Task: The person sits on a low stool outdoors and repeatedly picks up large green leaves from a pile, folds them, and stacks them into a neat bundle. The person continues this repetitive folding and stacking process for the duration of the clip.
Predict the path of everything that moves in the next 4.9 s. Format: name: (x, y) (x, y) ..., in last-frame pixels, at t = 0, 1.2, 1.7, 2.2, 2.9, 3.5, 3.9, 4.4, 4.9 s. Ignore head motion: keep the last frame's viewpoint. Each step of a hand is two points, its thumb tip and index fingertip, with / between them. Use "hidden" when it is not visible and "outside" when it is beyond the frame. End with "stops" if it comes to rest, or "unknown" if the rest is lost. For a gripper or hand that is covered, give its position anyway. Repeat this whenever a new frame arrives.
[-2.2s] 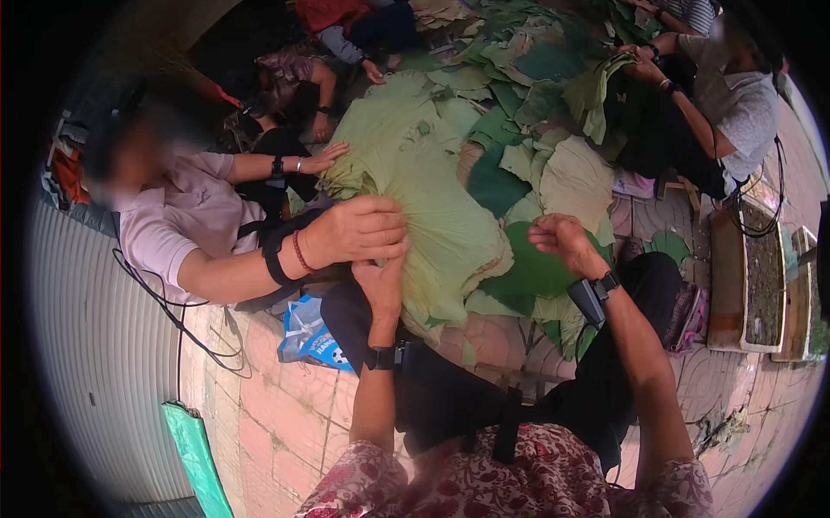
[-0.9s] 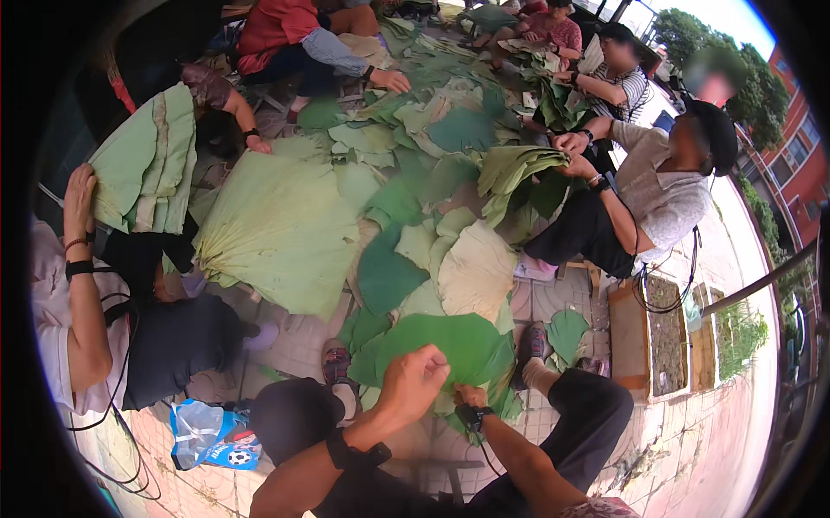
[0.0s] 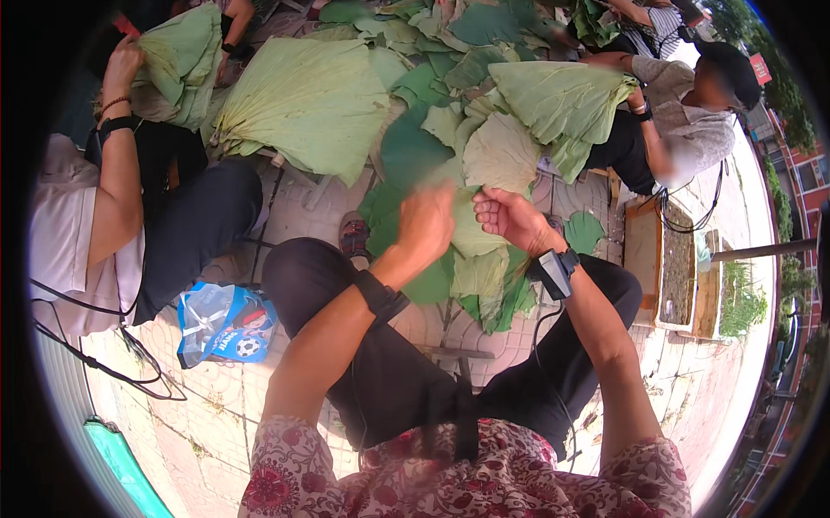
bundle of folded lotus leaves: (409, 246) (396, 217) (406, 211) (452, 255) (432, 237) (419, 234) (419, 242) (427, 208) (446, 276)
light green lotus leaf: (469, 220) (479, 210) (494, 239) (495, 261) hidden hidden hidden hidden hidden
light green lotus leaf: (482, 275) (482, 275) (482, 275) (482, 275) (482, 275) (486, 252) (485, 249) (484, 271) (476, 286)
left hand: (445, 204)/(445, 196) (450, 193)/(445, 187) (461, 199)/(455, 194) (471, 199)/(462, 206) (436, 179)/(425, 171) (427, 197)/(417, 187) (442, 193)/(431, 191) (397, 157)/(394, 170) (485, 239)/(474, 233)
right hand: (485, 191)/(476, 202) (510, 214)/(514, 213) (534, 220)/(542, 183) (489, 228)/(497, 178) (517, 231)/(517, 214) (507, 296)/(508, 289) (512, 250)/(515, 243) (507, 265)/(513, 262) (492, 239)/(492, 238)

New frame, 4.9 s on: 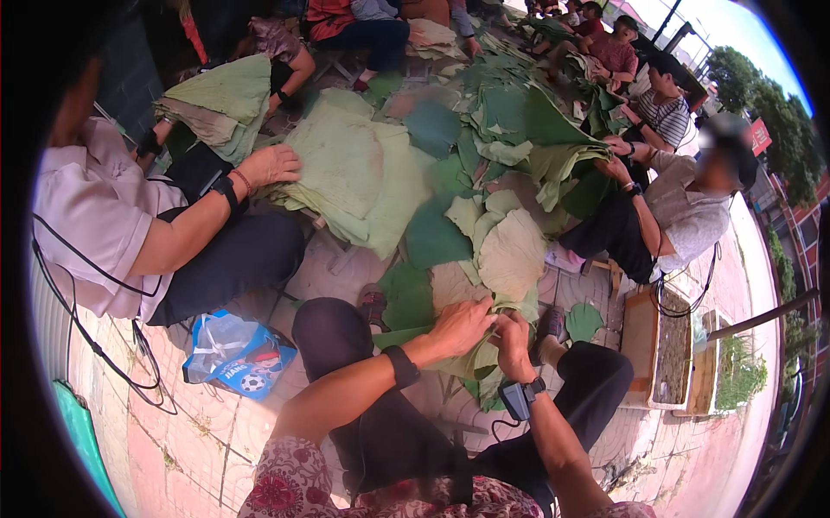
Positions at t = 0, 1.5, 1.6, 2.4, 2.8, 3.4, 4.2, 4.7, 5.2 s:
bundle of folded lotus leaves: (454, 347) (454, 292) (454, 292) (448, 308) (446, 356) (461, 338) (487, 336) (480, 302) (460, 288)
light green lotus leaf: hidden (480, 350) (481, 349) (502, 352) (489, 339) (509, 282) (511, 299) hidden hidden
left hand: (492, 317)/(483, 311) (436, 260)/(429, 249) (437, 259)/(429, 248) (446, 272)/(437, 260) (474, 305)/(464, 296) (451, 277)/(444, 283) (503, 321)/(495, 307) (497, 318)/(484, 299) (450, 320)/(440, 297)
right hand: (498, 318)/(498, 318) (478, 369)/(484, 367) (479, 366)/(486, 364) (532, 315)/(528, 319) (511, 281)/(496, 279) (519, 309)/(518, 268) (509, 302)/(510, 284) (518, 281)/(494, 280) (478, 280)/(454, 284)

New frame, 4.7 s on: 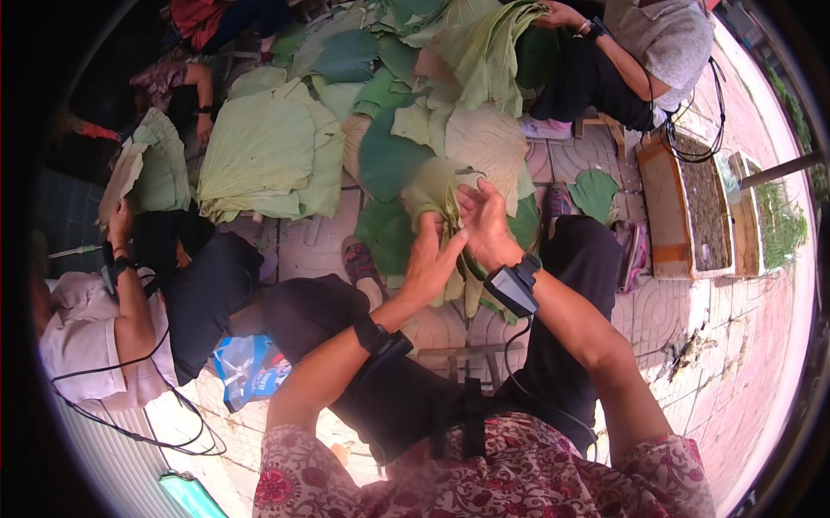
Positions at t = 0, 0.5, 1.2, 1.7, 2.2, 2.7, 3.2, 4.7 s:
bundle of folded lotus leaves: (444, 220) (415, 214) (346, 214) (346, 207) (370, 224) (449, 302) (442, 289) (371, 237)
dry brown lotus leaf: (464, 219) (464, 219) (464, 219) (433, 194) (407, 226) (336, 319) (344, 300) (356, 197)
left hand: (464, 234)/(445, 216) (417, 254)/(398, 232) (307, 220)/(294, 206) (308, 209)/(295, 196) (337, 203)/(320, 187) (418, 208)/(411, 201) (440, 203)/(423, 197) (330, 228)/(322, 203)
right hand: (481, 178)/(457, 186) (433, 196)/(416, 208) (488, 246)/(486, 249) (481, 200)/(481, 205) (530, 168)/(517, 167) (419, 255)/(429, 205) (442, 221)/(450, 198) (454, 256)/(460, 258)

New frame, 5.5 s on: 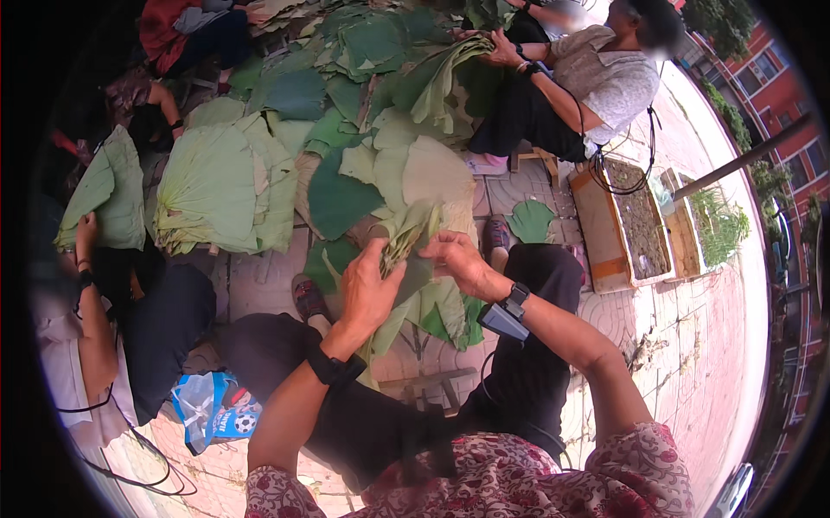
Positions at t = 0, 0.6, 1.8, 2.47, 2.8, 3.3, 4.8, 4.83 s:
bundle of folded lotus leaves: (402, 265) (417, 243) (419, 275) (392, 275) (365, 268) (302, 256) (316, 261) (319, 269)
brown and green lotus leaf: hidden hidden hidden hidden (398, 249) (398, 249) (387, 240) (382, 243)
left hand: (401, 264)/(386, 243) (423, 249)/(411, 224) (384, 231)/(372, 217) (373, 238)/(346, 229) (330, 243)/(313, 234) (270, 245)/(251, 237) (331, 229)/(309, 220) (342, 232)/(321, 220)
right hand: (425, 250)/(428, 251) (419, 223)/(412, 225) (394, 271)/(393, 254) (374, 279)/(371, 258) (349, 293)/(349, 258) (449, 322)/(445, 315) (438, 201)/(431, 198) (435, 202)/(427, 198)

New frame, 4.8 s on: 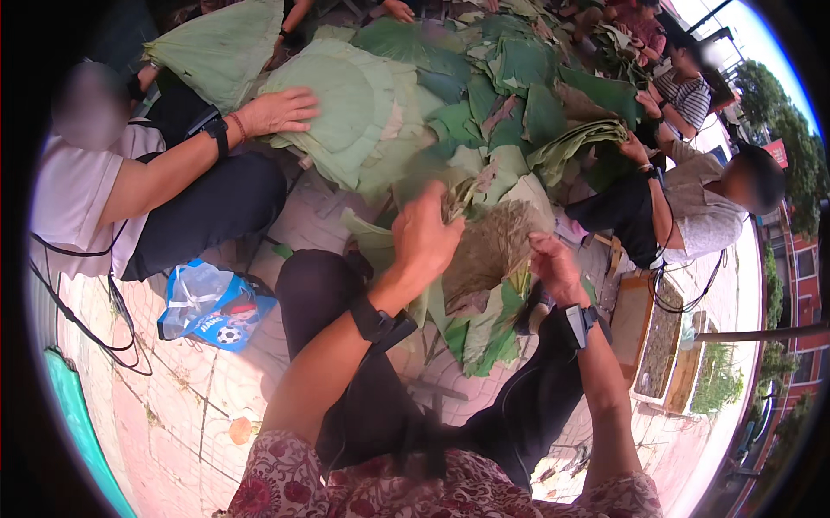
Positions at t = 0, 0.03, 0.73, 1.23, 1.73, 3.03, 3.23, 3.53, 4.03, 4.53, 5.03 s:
bundle of folded lotus leaves: (421, 233) (418, 241) (478, 266) (509, 252) (488, 251) (472, 249) (458, 235) (435, 227) (452, 221) (453, 226) (440, 228)
brown and green lotus leaf: (490, 253) (487, 253) (507, 266) (539, 240) (505, 249) (488, 268) (464, 253) (440, 249) (451, 246) (452, 248) (441, 257)
large dark green lotus leaf: hidden hidden hidden hidden hidden hidden (507, 295) (507, 295) (494, 301) (488, 301) (530, 274)
left hand: (454, 214)/(437, 193) (461, 223)/(447, 199) (475, 224)/(470, 207) (493, 220)/(495, 197) (494, 213)/(481, 197) (476, 212)/(462, 203) (450, 187)/(434, 185) (426, 178)/(407, 167) (436, 189)/(420, 179) (451, 199)/(434, 184) (441, 189)/(422, 176)
right hand: (537, 242)/(531, 235) (535, 241)/(529, 234) (503, 224)/(494, 206) (510, 231)/(520, 205) (494, 226)/(503, 206) (497, 234)/(487, 216) (451, 323)/(442, 297) (487, 344)/(484, 334) (496, 321)/(499, 321) (508, 304)/(507, 307) (549, 269)/(547, 263)

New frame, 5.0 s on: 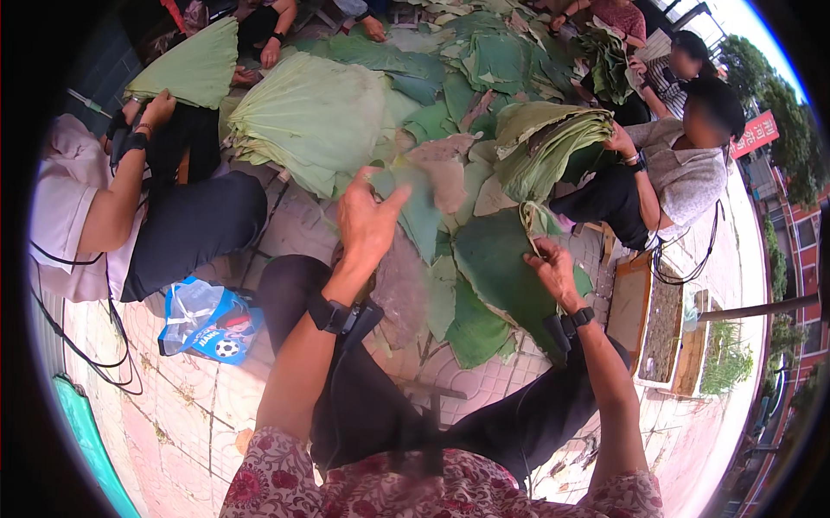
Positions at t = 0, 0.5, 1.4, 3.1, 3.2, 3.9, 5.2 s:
bundle of folded lotus leaves: (409, 227) (391, 225) (459, 309) (454, 291) (457, 290) (479, 282) (478, 276)
large dark green lotus leaf: (512, 265) (515, 234) (493, 301) (488, 306) (489, 305) (500, 301) (490, 292)
left hand: (404, 188)/(386, 178) (380, 181)/(359, 173) (487, 254)/(470, 235) (451, 223)/(453, 234) (456, 225)/(458, 237) (476, 227)/(471, 221) (474, 219)/(460, 199)
right hand: (531, 259)/(528, 252) (527, 246)/(517, 236) (512, 236)/(507, 231) (495, 213)/(484, 203) (493, 214)/(482, 205) (497, 213)/(486, 199) (480, 212)/(483, 191)

